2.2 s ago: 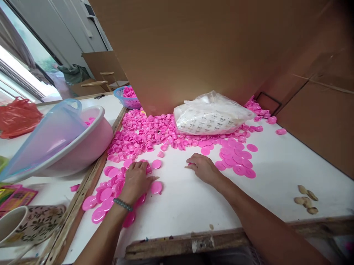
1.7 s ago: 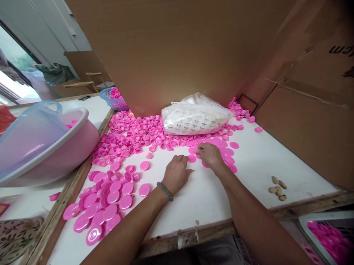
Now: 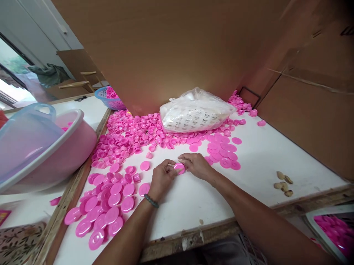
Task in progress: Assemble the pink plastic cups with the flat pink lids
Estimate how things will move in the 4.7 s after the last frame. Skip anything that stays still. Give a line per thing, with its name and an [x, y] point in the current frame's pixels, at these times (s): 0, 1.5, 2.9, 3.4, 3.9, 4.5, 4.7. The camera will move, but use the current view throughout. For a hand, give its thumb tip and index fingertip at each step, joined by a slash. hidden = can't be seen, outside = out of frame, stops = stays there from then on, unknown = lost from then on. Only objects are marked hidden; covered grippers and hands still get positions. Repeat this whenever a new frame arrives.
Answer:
flat pink lid: hidden hidden [177, 171] [177, 170] [170, 168] stops
small pink plastic cup: hidden hidden hidden hidden [169, 154] [166, 161] [166, 162]
left hand: [181, 169]/[177, 167] [180, 172]/[173, 169] [168, 162]/[169, 158] [177, 175]/[175, 174] [171, 171]/[168, 165] [168, 171]/[165, 167] [167, 172]/[165, 167]
right hand: [183, 161]/[178, 161] [180, 178]/[179, 173] [183, 173]/[179, 172] [174, 157]/[175, 157] [171, 155]/[173, 157] [170, 162]/[169, 165] [170, 160]/[171, 162]

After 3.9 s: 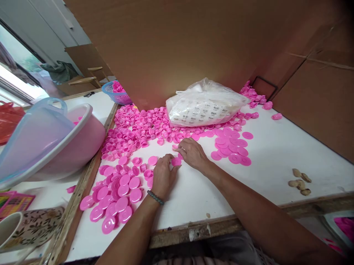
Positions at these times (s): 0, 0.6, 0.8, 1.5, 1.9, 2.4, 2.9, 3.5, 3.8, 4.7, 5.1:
flat pink lid: [176, 162] [173, 163] [174, 162] [172, 163] [172, 163] [180, 168] [176, 166] [179, 169] [180, 168] hidden hidden
small pink plastic cup: [175, 148] [173, 155] [173, 156] [171, 159] [172, 160] hidden hidden hidden hidden hidden hidden
left hand: [178, 164]/[174, 159] [174, 165]/[172, 161] [174, 165]/[171, 161] [174, 166]/[170, 157] [173, 166]/[171, 157] [178, 162]/[174, 161] [177, 160]/[171, 163] [181, 165]/[173, 166] [181, 165]/[174, 164] [187, 156]/[187, 152] [182, 159]/[177, 149]
right hand: [178, 148]/[180, 151] [176, 156]/[175, 159] [177, 154]/[177, 156] [179, 162]/[175, 167] [177, 164]/[174, 168] [179, 161]/[176, 161] [177, 166]/[182, 168] [179, 171]/[179, 168] [179, 168]/[181, 165] [186, 144]/[186, 145] [186, 152]/[185, 159]

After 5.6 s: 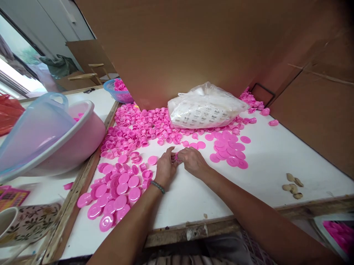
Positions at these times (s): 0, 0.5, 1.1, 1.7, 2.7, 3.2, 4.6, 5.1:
flat pink lid: [176, 158] [182, 161] [182, 161] [181, 165] hidden hidden hidden hidden
flat pink lid: [194, 146] [194, 146] [194, 146] [194, 146] [194, 146] [184, 160] [175, 159] [177, 161]
small pink plastic cup: hidden hidden hidden hidden hidden [192, 152] [175, 157] [176, 158]
left hand: [181, 161]/[176, 148] [182, 158]/[177, 156] [183, 158]/[175, 159] [184, 162]/[176, 160] [169, 157]/[163, 158] [186, 162]/[185, 158] [179, 162]/[175, 157] [180, 164]/[178, 156]
right hand: [186, 158]/[182, 163] [184, 153]/[180, 154] [181, 163]/[183, 164] [181, 170]/[182, 165] [191, 150]/[195, 147] [187, 154]/[191, 155] [186, 162]/[180, 165] [183, 161]/[179, 163]

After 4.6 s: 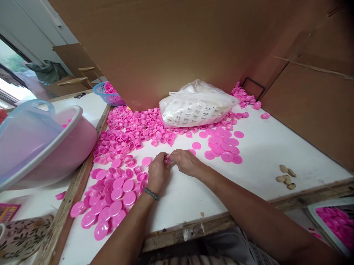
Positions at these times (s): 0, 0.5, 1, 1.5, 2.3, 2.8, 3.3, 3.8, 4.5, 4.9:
flat pink lid: [168, 160] [170, 161] [173, 164] [173, 164] [174, 171] [175, 174] hidden hidden hidden hidden
flat pink lid: [192, 152] [192, 152] [192, 152] [192, 152] [192, 152] [192, 152] [192, 152] [192, 152] [179, 155] [177, 156]
left hand: [173, 162]/[169, 157] [173, 164]/[171, 156] [174, 159]/[168, 160] [172, 160]/[166, 162] [176, 166]/[168, 165] [178, 170]/[168, 166] [153, 163]/[147, 163] [175, 161]/[169, 157] [182, 158]/[176, 150] [180, 158]/[176, 151]
right hand: [180, 161]/[174, 166] [177, 161]/[173, 163] [175, 166]/[177, 167] [174, 166]/[177, 166] [175, 174]/[175, 171] [174, 176]/[175, 172] [167, 154]/[174, 156] [176, 142]/[178, 146] [186, 153]/[185, 159] [185, 156]/[182, 160]

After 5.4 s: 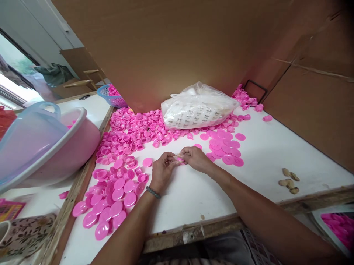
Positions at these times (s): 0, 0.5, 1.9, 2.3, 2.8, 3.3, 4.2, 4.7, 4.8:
flat pink lid: [180, 160] [176, 166] [176, 168] hidden hidden hidden hidden hidden hidden
flat pink lid: [197, 147] [197, 147] [197, 147] [194, 154] [186, 157] [182, 157] [179, 157] [175, 159] [176, 159]
left hand: [179, 161]/[176, 157] [177, 160]/[170, 161] [180, 164]/[172, 166] [145, 165]/[141, 167] [184, 158]/[180, 154] [183, 156]/[181, 157] [181, 161]/[177, 154] [179, 162]/[175, 151] [179, 162]/[175, 151]
right hand: [181, 156]/[180, 159] [178, 168]/[182, 169] [178, 174]/[187, 170] [193, 146]/[197, 151] [191, 142]/[191, 144] [190, 142]/[187, 142] [186, 154]/[185, 160] [186, 158]/[179, 162] [185, 158]/[179, 162]

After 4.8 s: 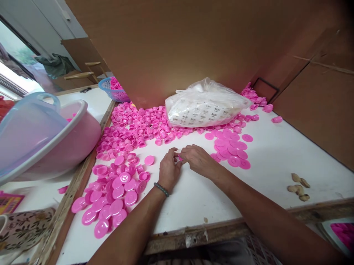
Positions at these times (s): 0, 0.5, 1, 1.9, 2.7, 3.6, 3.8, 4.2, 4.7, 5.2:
flat pink lid: [179, 158] [182, 160] [178, 162] [179, 161] [179, 169] [180, 170] hidden hidden hidden hidden
flat pink lid: hidden hidden hidden hidden hidden hidden [199, 166] [188, 167] stops
left hand: [183, 161]/[178, 150] [185, 162]/[181, 155] [180, 159]/[175, 161] [182, 157]/[173, 159] [178, 164]/[172, 165] [181, 168]/[173, 165] [148, 166]/[143, 164] [127, 140]/[117, 136] [154, 137]/[145, 125] [170, 142]/[162, 136]
right hand: [188, 158]/[182, 162] [183, 156]/[181, 160] [179, 163]/[178, 161] [179, 163]/[181, 163] [180, 169]/[176, 161] [180, 169]/[181, 163] [197, 160]/[203, 158] [189, 167]/[193, 163] [190, 167]/[195, 164] [187, 163]/[191, 164]

